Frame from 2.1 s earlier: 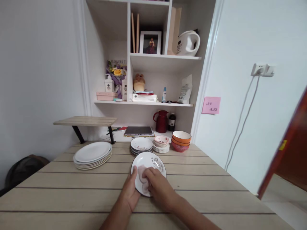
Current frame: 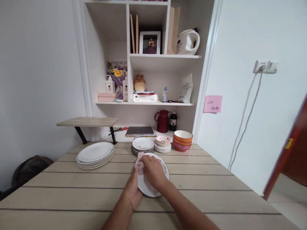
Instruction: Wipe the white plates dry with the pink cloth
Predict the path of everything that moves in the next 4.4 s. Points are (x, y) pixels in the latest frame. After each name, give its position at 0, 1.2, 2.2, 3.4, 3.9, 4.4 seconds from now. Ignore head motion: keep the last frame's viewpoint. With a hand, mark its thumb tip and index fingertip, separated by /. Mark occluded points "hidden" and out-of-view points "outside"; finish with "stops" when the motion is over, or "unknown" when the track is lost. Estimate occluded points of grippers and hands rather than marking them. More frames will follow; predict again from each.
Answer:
pale pink cloth: (141, 163) (141, 175) (140, 164) (139, 171) (158, 169) (143, 174)
right hand: (148, 168)/(142, 163) (150, 183)/(140, 178) (149, 171)/(142, 168) (146, 177)/(140, 175) (162, 170)/(159, 172) (148, 178)/(144, 178)

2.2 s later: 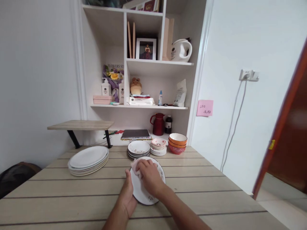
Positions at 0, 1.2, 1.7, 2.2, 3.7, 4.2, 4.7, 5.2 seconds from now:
white floral plate with dark rim: (147, 181) (148, 181) (147, 181) (149, 181) (147, 180) (145, 178) (143, 178) (142, 177)
pale pink cloth: (136, 168) (134, 175) (154, 173) (139, 179) (151, 167) (137, 180) (151, 167) (144, 189)
left hand: (130, 169)/(141, 164) (131, 170)/(141, 165) (132, 170)/(142, 169) (132, 169)/(144, 168) (134, 170)/(139, 168) (131, 169)/(140, 166) (138, 172)/(135, 168) (135, 172)/(133, 167)
right hand: (145, 175)/(138, 172) (142, 181)/(135, 180) (158, 174)/(155, 176) (144, 183)/(140, 183) (156, 169)/(154, 172) (143, 186)/(138, 186) (157, 169)/(152, 169) (154, 194)/(145, 196)

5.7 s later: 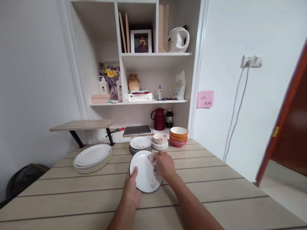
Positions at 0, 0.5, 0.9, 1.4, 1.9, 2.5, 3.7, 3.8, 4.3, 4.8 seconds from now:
white floral plate with dark rim: (146, 171) (149, 174) (149, 174) (146, 173) (146, 173) (150, 175) (153, 177) (150, 177) (148, 174) (150, 176)
pale pink cloth: (153, 159) (136, 164) (144, 156) (149, 180) (152, 178) (150, 158) (140, 175) (143, 184) (155, 166) (139, 174)
left hand: (139, 166)/(139, 162) (133, 165)/(142, 160) (131, 165)/(142, 162) (129, 166)/(142, 162) (130, 166)/(143, 162) (134, 165)/(143, 162) (132, 165)/(145, 163) (130, 166)/(146, 164) (133, 164)/(142, 162) (132, 165)/(143, 161)
right hand: (160, 164)/(154, 164) (144, 169)/(137, 170) (150, 162)/(144, 162) (156, 182)/(151, 183) (158, 181)/(154, 182) (155, 163)/(150, 163) (148, 179)/(139, 182) (150, 186)/(142, 192) (162, 169)/(156, 170) (146, 178)/(136, 178)

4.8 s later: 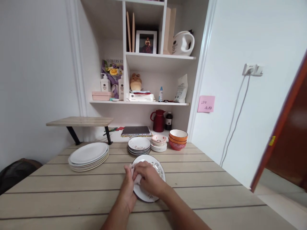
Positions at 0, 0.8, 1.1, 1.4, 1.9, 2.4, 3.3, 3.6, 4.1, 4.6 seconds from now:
white floral plate with dark rim: (148, 178) (145, 175) (149, 178) (145, 175) (147, 178) (143, 174) (146, 175) stops
pale pink cloth: (137, 176) (144, 186) (139, 163) (152, 172) (140, 162) (149, 174) (150, 159) (138, 161) (141, 167) (150, 191)
right hand: (144, 180)/(133, 180) (151, 191)/(145, 193) (147, 170)/(138, 168) (157, 175)/(152, 175) (147, 169)/(139, 167) (154, 180)/(149, 179) (154, 164)/(148, 158) (139, 171)/(133, 160) (145, 170)/(139, 162) (150, 190)/(147, 182)

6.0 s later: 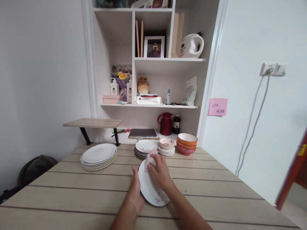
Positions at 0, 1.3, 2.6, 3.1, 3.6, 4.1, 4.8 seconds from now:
white floral plate with dark rim: (155, 182) (153, 180) (155, 182) (155, 184) (154, 180) (154, 183) (149, 178)
pale pink cloth: (151, 161) (150, 192) (162, 168) (147, 185) (162, 171) (144, 174) (154, 190)
left hand: (137, 167)/(151, 166) (144, 168)/(151, 168) (138, 167)/(151, 167) (135, 168)/(151, 166) (141, 168)/(147, 166) (137, 167)/(148, 165) (136, 166)/(145, 164)
right hand: (153, 166)/(151, 159) (152, 198)/(148, 189) (161, 167)/(160, 162) (148, 194)/(143, 184) (166, 175)/(161, 168) (143, 182)/(141, 173) (156, 195)/(151, 188)

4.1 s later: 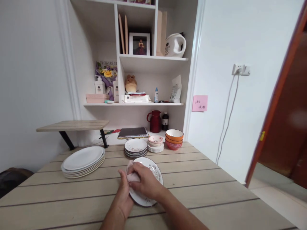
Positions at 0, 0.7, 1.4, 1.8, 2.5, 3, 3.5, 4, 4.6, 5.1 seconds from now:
white floral plate with dark rim: (144, 181) (139, 177) (141, 179) (144, 182) (146, 184) (144, 181) (146, 183) (142, 178) stops
pale pink cloth: (133, 175) (144, 189) (147, 181) (140, 166) (134, 178) (153, 175) (133, 167) (150, 168) (133, 179) (149, 187)
left hand: (126, 169)/(138, 165) (125, 168)/(135, 164) (125, 168)/(138, 165) (126, 168)/(140, 165) (125, 168)/(141, 166) (133, 168)/(139, 165) (128, 168)/(140, 166) (131, 168)/(136, 165) (126, 167)/(139, 166) (123, 169)/(138, 166)
right hand: (133, 183)/(130, 174) (146, 194)/(141, 187) (149, 185)/(145, 176) (142, 172)/(140, 164) (135, 189)/(131, 180) (157, 179)/(153, 171) (136, 174)/(133, 167) (152, 168)/(150, 163) (135, 185)/(132, 177) (150, 191)/(145, 182)

